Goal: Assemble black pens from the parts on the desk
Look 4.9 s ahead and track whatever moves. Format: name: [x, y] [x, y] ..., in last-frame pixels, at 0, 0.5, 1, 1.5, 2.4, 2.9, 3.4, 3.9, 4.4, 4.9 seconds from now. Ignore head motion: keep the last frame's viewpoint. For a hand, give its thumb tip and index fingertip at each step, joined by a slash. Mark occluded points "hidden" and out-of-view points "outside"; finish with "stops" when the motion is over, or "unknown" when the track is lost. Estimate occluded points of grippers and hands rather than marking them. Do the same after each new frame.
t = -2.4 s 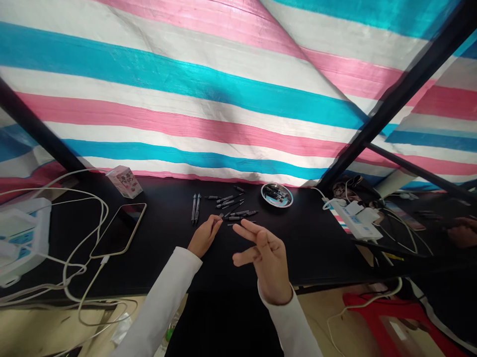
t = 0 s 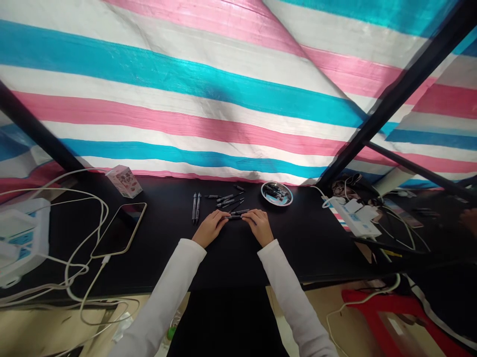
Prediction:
clear pen barrel with black trim: [233, 216] [226, 214] [229, 215] [225, 209] [225, 210] [230, 212] [231, 214] stops
left hand: [228, 220]/[232, 217] [220, 214]/[224, 210] [220, 215]/[224, 211] [217, 213]/[222, 210] [219, 214]/[223, 211] [225, 216]/[230, 213] stops
right hand: [244, 218]/[241, 216] [241, 220]/[239, 215] [237, 223]/[238, 219] [253, 210]/[251, 208] [251, 211]/[248, 208] [241, 216]/[238, 213] [241, 216]/[237, 215] [241, 212]/[239, 209] [239, 216]/[236, 214] [238, 216]/[237, 213]

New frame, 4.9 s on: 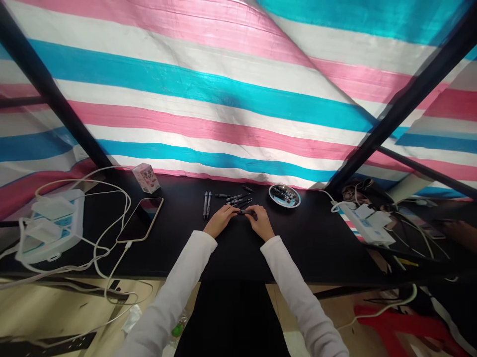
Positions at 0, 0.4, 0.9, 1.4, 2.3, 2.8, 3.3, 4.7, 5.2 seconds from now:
clear pen barrel with black trim: [241, 212] [241, 211] [242, 213] [244, 211] [234, 208] [230, 210] hidden [199, 201] [199, 201]
left hand: [237, 214]/[241, 210] [236, 214]/[241, 211] [237, 215]/[242, 211] [239, 197]/[231, 188] [238, 186]/[237, 185] [233, 184]/[232, 185] unknown
right hand: [247, 214]/[246, 211] [248, 211]/[247, 217] [247, 213]/[247, 220] [251, 212]/[243, 222] [256, 211]/[249, 220] [257, 210]/[249, 220] [254, 212]/[249, 215] [255, 215]/[251, 208] [254, 215]/[253, 210]

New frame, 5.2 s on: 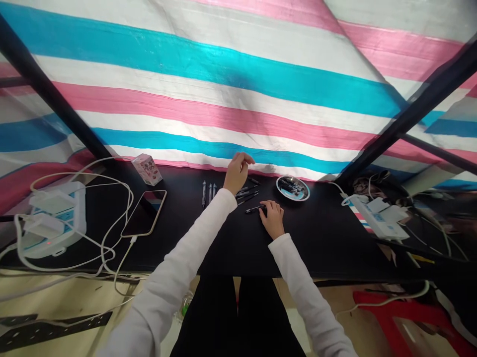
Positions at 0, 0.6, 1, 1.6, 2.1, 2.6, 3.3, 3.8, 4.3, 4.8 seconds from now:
left hand: [244, 164]/[252, 165] [246, 205]/[248, 203] [240, 202]/[245, 201] [242, 205]/[246, 203] [242, 203]/[244, 200] [242, 202]/[244, 201] [249, 205]/[248, 203] [245, 205]/[244, 204] [248, 202]/[249, 202] [251, 208]/[252, 205]
right hand: [261, 208]/[260, 203] [262, 209]/[263, 203] [261, 208]/[260, 207] [268, 203]/[264, 199] [258, 199]/[252, 196] [291, 195]/[289, 196] [290, 196]/[293, 194] [284, 195]/[282, 195] [281, 185]/[282, 185] [264, 195]/[264, 192]

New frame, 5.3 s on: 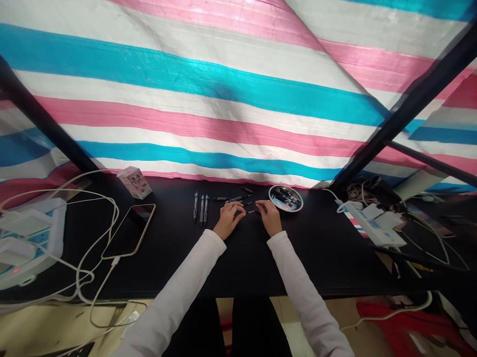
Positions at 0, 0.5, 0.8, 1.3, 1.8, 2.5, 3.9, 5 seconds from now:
clear pen barrel with black trim: hidden hidden hidden hidden hidden [227, 222] [239, 220] [229, 215]
thin pen refill: [250, 212] [245, 207] [245, 208] [245, 209] [245, 210] [250, 206] [266, 196] [259, 219]
left hand: [244, 212]/[245, 213] [237, 211]/[241, 208] [238, 210]/[241, 209] [238, 211]/[242, 209] [239, 212]/[242, 210] [228, 226]/[227, 219] [230, 222]/[234, 220] [234, 216]/[236, 214]
right hand: [259, 205]/[256, 204] [253, 207]/[250, 207] [252, 208]/[249, 207] [250, 210]/[246, 209] [249, 211]/[245, 210] [259, 207]/[253, 206] [276, 205]/[273, 201] [270, 238]/[267, 240]

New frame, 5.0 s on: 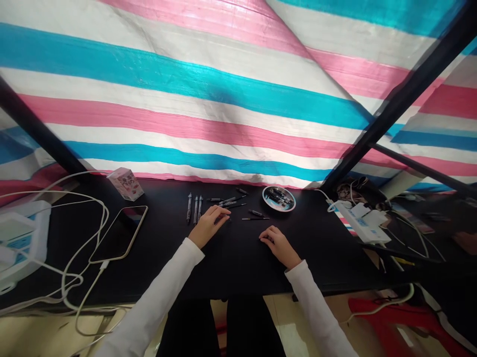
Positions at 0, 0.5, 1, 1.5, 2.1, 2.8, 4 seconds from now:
thin pen refill: [252, 218] [248, 218] [247, 217] [243, 216] [235, 218] [247, 217] [250, 221]
left hand: [228, 216]/[230, 214] [211, 216]/[212, 216] [234, 223]/[233, 220] [235, 216]/[236, 215] [234, 218]/[235, 214] [231, 220]/[233, 218] [228, 217]/[229, 214]
right hand: [263, 237]/[260, 239] [251, 221]/[249, 220] [248, 215]/[246, 214] [244, 217]/[241, 214] [239, 222]/[234, 219] [249, 215]/[241, 212] [261, 219]/[260, 219]

